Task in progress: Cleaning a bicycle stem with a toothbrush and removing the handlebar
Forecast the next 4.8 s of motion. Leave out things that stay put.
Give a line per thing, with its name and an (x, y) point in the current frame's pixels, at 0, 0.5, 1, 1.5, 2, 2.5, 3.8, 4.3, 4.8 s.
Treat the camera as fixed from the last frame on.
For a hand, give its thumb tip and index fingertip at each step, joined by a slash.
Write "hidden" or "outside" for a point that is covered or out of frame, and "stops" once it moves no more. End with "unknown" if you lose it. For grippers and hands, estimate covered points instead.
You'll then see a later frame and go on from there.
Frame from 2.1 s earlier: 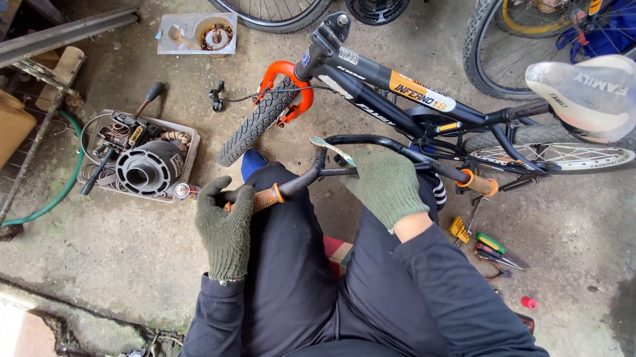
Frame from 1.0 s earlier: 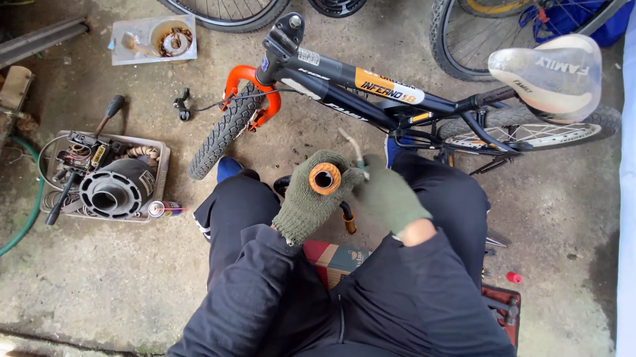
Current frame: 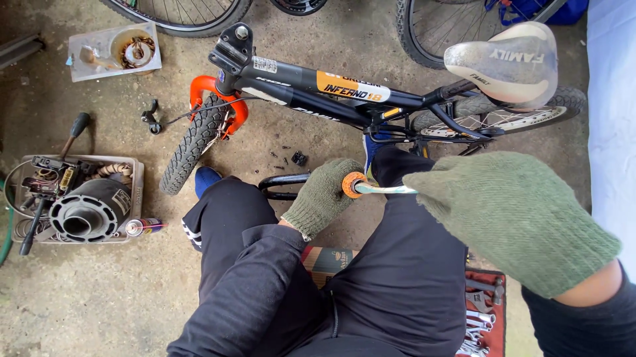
black handlebar with orange grips: (351, 185) (351, 186) (347, 177) (343, 178) (346, 181) (346, 183) (346, 178) stops
white and green toothbrush: (390, 189) (382, 184) (389, 163) (384, 178) (393, 176) (389, 189) (391, 189) (390, 196) (393, 192)
left hand: (363, 187)/(361, 177) (361, 186)/(359, 175) (359, 176)/(357, 171) (363, 177)/(353, 174) (361, 181)/(355, 172) (362, 182)/(357, 176) (360, 175)/(351, 173) (357, 177)/(349, 171) (353, 179)/(352, 173)
right hand: (427, 195)/(414, 195) (400, 202)/(385, 188) (385, 164)/(391, 152) (381, 176)/(384, 167) (377, 173)/(402, 156) (377, 177)/(395, 181) (363, 177)/(366, 177) (377, 185)/(371, 184) (383, 173)/(375, 181)

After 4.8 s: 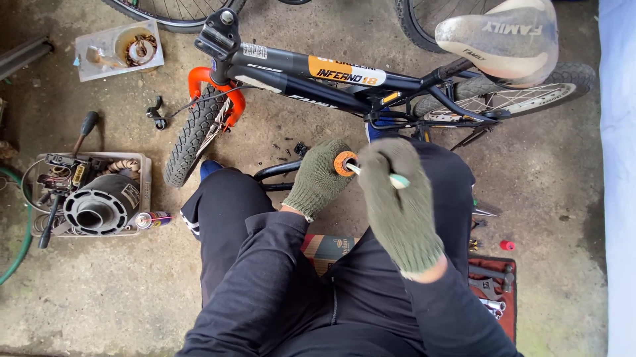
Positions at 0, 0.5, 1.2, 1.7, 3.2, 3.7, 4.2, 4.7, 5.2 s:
black handlebar with orange grips: (343, 165) (340, 166) (341, 167) (281, 174) (345, 169) (345, 166) (348, 172) (343, 169) (348, 176)
white and green toothbrush: (383, 177) (380, 172) (377, 161) (368, 166) (380, 160) (386, 160) (393, 167) (390, 173) (388, 183)
left hand: (352, 168)/(350, 162) (355, 165)/(356, 159) (362, 168)/(352, 155) (359, 170)/(349, 165) (365, 169)/(353, 164) (360, 163)/(348, 160) (365, 174)/(355, 161) (361, 170)/(352, 171) (367, 179)/(357, 173)
right hand: (371, 158)/(364, 166) (355, 156)/(352, 151) (354, 139)/(355, 124) (344, 144)/(333, 144) (425, 110)/(397, 123) (356, 141)/(343, 136) (347, 146)/(338, 126) (374, 166)/(362, 120) (354, 158)/(338, 129)

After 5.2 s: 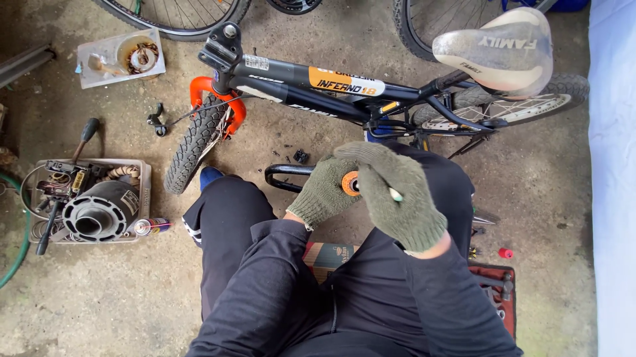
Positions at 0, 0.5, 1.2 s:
right hand: (357, 167)/(342, 140) (386, 174)/(369, 161) (365, 175)/(341, 165)

